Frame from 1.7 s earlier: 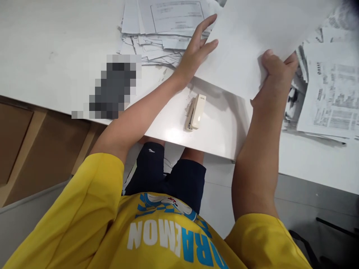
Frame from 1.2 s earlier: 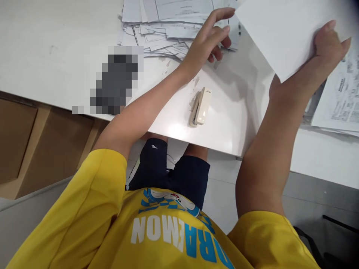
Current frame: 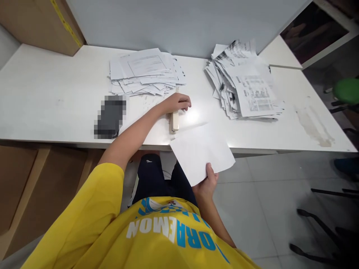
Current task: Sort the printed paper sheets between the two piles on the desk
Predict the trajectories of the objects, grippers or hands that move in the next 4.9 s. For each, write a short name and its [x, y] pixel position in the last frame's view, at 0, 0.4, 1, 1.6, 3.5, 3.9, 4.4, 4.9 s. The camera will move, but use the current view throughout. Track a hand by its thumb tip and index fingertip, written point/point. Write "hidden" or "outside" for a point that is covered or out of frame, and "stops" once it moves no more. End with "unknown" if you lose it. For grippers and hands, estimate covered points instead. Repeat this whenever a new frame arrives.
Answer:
blank white paper sheets: [202, 152] [200, 147] [197, 142] [196, 143] [250, 81] stops
paper sheets with printed rectangular frame: [142, 64] [142, 64] [142, 64] [142, 64] [142, 64] [139, 63] [171, 66] [181, 71]
left hand: [189, 106]/[190, 109] [188, 105]/[189, 108] [196, 112]/[199, 115] [197, 113]/[203, 112] [187, 121]/[180, 120] [186, 121]/[181, 120] [185, 98]/[188, 102] [163, 84]/[159, 67]
right hand: [208, 161]/[209, 155] [203, 156]/[203, 150] [199, 151]/[198, 146] [196, 151]/[194, 146] [155, 71]/[158, 69] [153, 72]/[157, 70] [185, 76]/[189, 71] [196, 85]/[196, 78]

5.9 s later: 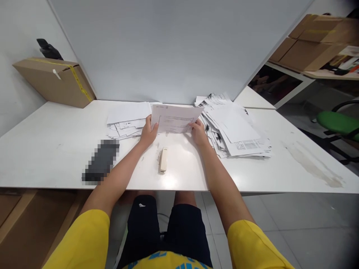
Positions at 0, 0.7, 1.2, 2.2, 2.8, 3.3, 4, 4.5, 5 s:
paper sheets with printed rectangular frame: [175, 120] [175, 119] [175, 119] [174, 121] [174, 121] [174, 121] [197, 163] [187, 204] [193, 199]
left hand: [159, 122]/[155, 116] [158, 122]/[154, 119] [157, 123]/[153, 119] [158, 124]/[154, 120] [159, 124]/[155, 120] [159, 124]/[155, 120] [164, 129]/[167, 128] [177, 153]/[182, 156] [179, 153]/[183, 156]
right hand: [189, 124]/[190, 119] [189, 124]/[191, 119] [191, 120]/[193, 118] [191, 120]/[190, 117] [191, 121]/[191, 118] [191, 121]/[190, 117] [218, 171]/[214, 167] [211, 204]/[205, 196] [219, 202]/[213, 191]

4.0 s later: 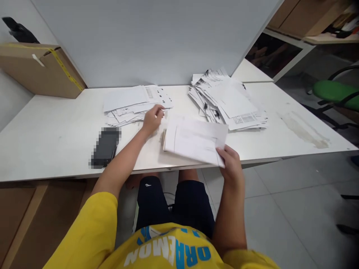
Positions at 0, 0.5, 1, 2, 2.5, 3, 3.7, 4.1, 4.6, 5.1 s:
paper sheets with printed rectangular frame: [196, 140] [189, 175] [194, 170] [193, 170] [194, 171] [195, 168] [243, 106] [219, 90] stops
cream stapler: [163, 139] [167, 145] [168, 143] [168, 143] [169, 144] [168, 147] [167, 143] stops
left hand: [162, 111]/[164, 110] [177, 133]/[182, 136] [178, 133]/[183, 135] [179, 134]/[184, 136] [178, 137]/[184, 142] [178, 135]/[185, 141] [175, 135]/[183, 138] [176, 134]/[185, 135] [139, 106]/[133, 98] [136, 106]/[133, 100]
right hand: [216, 144]/[213, 142] [211, 173]/[206, 168] [218, 171]/[212, 163] [217, 170]/[211, 163] [218, 170]/[212, 164] [216, 164]/[213, 159] [251, 116]/[253, 118] [245, 117]/[241, 120] [232, 115]/[231, 113] [233, 115]/[230, 113]

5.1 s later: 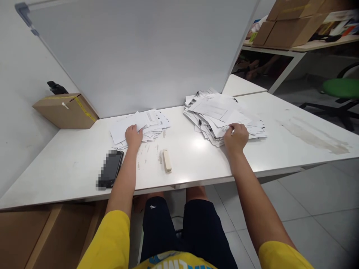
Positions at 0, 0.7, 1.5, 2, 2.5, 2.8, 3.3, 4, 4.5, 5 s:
paper sheets with table and logo: [127, 128] [123, 130] [119, 132] [120, 122] [140, 120] [154, 139] [172, 174] [178, 197] [176, 196] [197, 206]
left hand: [140, 129]/[137, 125] [134, 130]/[130, 127] [129, 131]/[116, 128] [117, 133]/[110, 127] [136, 133]/[132, 129] [145, 156]/[136, 147] [157, 182]/[158, 169] [178, 214]/[171, 191] [173, 201]/[176, 190] [173, 214]/[175, 209]
right hand: [229, 130]/[227, 128] [229, 130]/[225, 129] [229, 131]/[225, 129] [230, 130]/[226, 129] [193, 131]/[184, 129] [179, 143]/[180, 141] [191, 183]/[198, 183] [208, 193]/[210, 195] [200, 199]/[197, 184] [221, 203]/[216, 187]

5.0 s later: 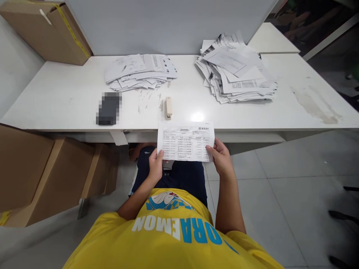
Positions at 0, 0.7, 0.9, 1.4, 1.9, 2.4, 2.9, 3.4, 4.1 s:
paper sheets with table and logo: [186, 142] [188, 136] [188, 136] [188, 135] [187, 134] [187, 132] [187, 134] [242, 71] [238, 69]
left hand: [163, 149]/[165, 149] [167, 141]/[167, 149] [168, 141]/[167, 149] [167, 94]/[164, 86] [179, 101]/[183, 95] [179, 101]/[182, 102] [176, 95]/[181, 97] [170, 92]/[175, 92] [162, 91]/[167, 91]
right hand: [206, 145]/[205, 136] [208, 138]/[212, 128] [209, 139]/[213, 128] [208, 137]/[214, 126] [208, 137]/[215, 127] [207, 135]/[212, 124] [209, 136]/[216, 127] [249, 85]/[268, 79] [232, 82]/[242, 79]

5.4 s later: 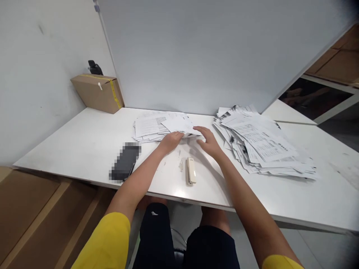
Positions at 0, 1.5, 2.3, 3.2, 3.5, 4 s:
paper sheets with dark printed column: [181, 126] [188, 135] [200, 126] [241, 168] [224, 212] [230, 213]
left hand: [179, 137]/[183, 138] [190, 148]/[198, 143] [183, 132]/[174, 116] [194, 143]/[195, 138] [205, 160]/[208, 158] [206, 165]/[208, 161]

